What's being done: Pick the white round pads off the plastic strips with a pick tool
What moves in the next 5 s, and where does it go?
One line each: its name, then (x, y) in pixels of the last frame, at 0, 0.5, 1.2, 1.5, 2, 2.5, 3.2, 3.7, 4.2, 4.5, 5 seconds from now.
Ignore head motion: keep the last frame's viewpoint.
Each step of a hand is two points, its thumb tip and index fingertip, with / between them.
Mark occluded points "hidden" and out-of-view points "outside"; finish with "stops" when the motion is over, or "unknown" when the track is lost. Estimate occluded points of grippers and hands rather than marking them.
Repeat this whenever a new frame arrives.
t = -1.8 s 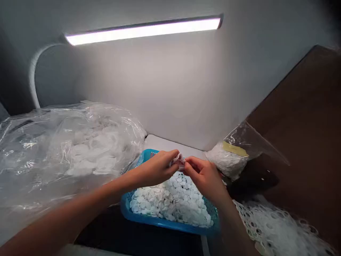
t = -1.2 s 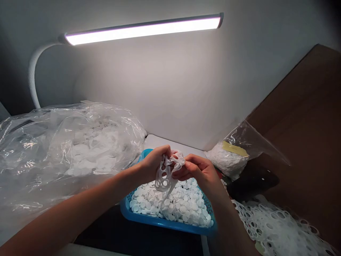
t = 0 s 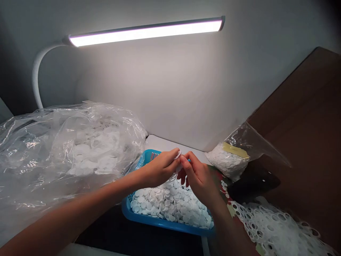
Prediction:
white perforated plastic strip: (177, 164) (178, 173) (173, 163) (173, 167) (181, 167) (179, 163) (183, 162) (181, 182) (182, 170) (184, 180) (169, 173)
left hand: (185, 156)/(180, 169) (185, 150)/(185, 162) (177, 144)/(175, 153) (181, 149)/(177, 158) (187, 155)/(180, 162) (187, 155)/(179, 160) (185, 161)/(181, 161) (190, 169)/(181, 180) (190, 163)/(181, 173) (193, 172)/(190, 185) (180, 147)/(176, 156)
right hand: (183, 159)/(182, 171) (192, 154)/(191, 165) (199, 153)/(194, 167) (192, 154)/(196, 165) (191, 158)/(185, 165) (188, 162)/(185, 163) (187, 164)/(184, 166) (190, 167)/(185, 171) (197, 156)/(197, 166) (190, 166)/(193, 179) (196, 161)/(200, 174)

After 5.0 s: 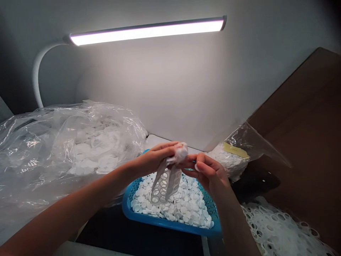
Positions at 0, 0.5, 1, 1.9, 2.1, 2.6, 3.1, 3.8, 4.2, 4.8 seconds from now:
white perforated plastic strip: (170, 173) (179, 173) (179, 174) (169, 159) (169, 161) (180, 168) (182, 174) (177, 178) (175, 175) (180, 166)
left hand: (181, 147)/(177, 156) (189, 156)/(178, 167) (191, 167)/(183, 172) (170, 148)/(168, 150) (171, 149)/(169, 152) (177, 155)/(175, 160) (191, 167)/(186, 176) (193, 166)/(184, 176) (187, 153)/(182, 162) (187, 154)/(181, 166)
right hand: (197, 161)/(201, 174) (194, 160)/(195, 174) (192, 164)/(192, 176) (189, 162)/(198, 173) (189, 159)/(192, 166) (194, 162)/(191, 164) (195, 162)/(193, 163) (195, 166)/(193, 178) (197, 162)/(199, 173) (201, 162)/(202, 176)

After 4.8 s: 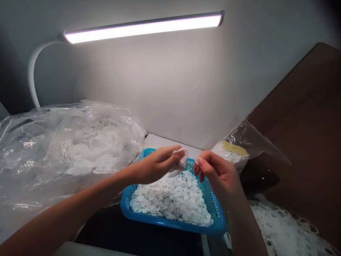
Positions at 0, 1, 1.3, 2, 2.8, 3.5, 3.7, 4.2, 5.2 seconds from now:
white perforated plastic strip: (178, 164) (179, 168) (181, 163) (169, 171) (173, 170) (165, 178) (166, 179) (173, 172) (169, 160)
left hand: (185, 152)/(179, 165) (188, 157)/(182, 169) (186, 155)/(180, 168) (180, 148)/(182, 159) (183, 155)/(179, 163) (186, 156)/(178, 163) (188, 162)/(176, 163) (189, 161)/(176, 161) (181, 144)/(171, 148)
right hand: (199, 160)/(201, 174) (187, 161)/(189, 176) (185, 160)/(184, 172) (193, 161)/(191, 169) (189, 161)/(190, 176) (182, 163)/(182, 178) (181, 165)/(180, 180) (182, 162)/(182, 180) (188, 158)/(186, 169)

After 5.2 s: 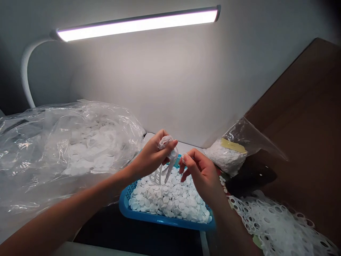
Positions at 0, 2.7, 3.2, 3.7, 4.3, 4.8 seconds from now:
white perforated plastic strip: (166, 159) (160, 157) (159, 155) (157, 154) (166, 167) (142, 192)
small bunch of white round pads: hidden (204, 153) (185, 160) hidden hidden hidden
left hand: (178, 142)/(168, 146) (166, 131)/(159, 139) unknown
right hand: (185, 156)/(183, 167) (204, 155)/(196, 155) (187, 152)/(185, 151) (176, 161)/(174, 168) (182, 164)/(178, 169) (164, 177)/(162, 185)

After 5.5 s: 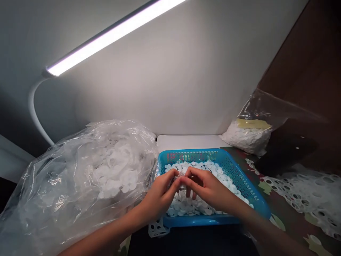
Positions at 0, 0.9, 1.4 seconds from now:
white perforated plastic strip: (173, 192) (178, 192) (183, 198)
left hand: (184, 179)/(181, 189) (182, 179)/(179, 190) (188, 184)/(180, 198)
right hand: (183, 179)/(186, 188) (192, 177)/(204, 187) (189, 191)/(197, 198)

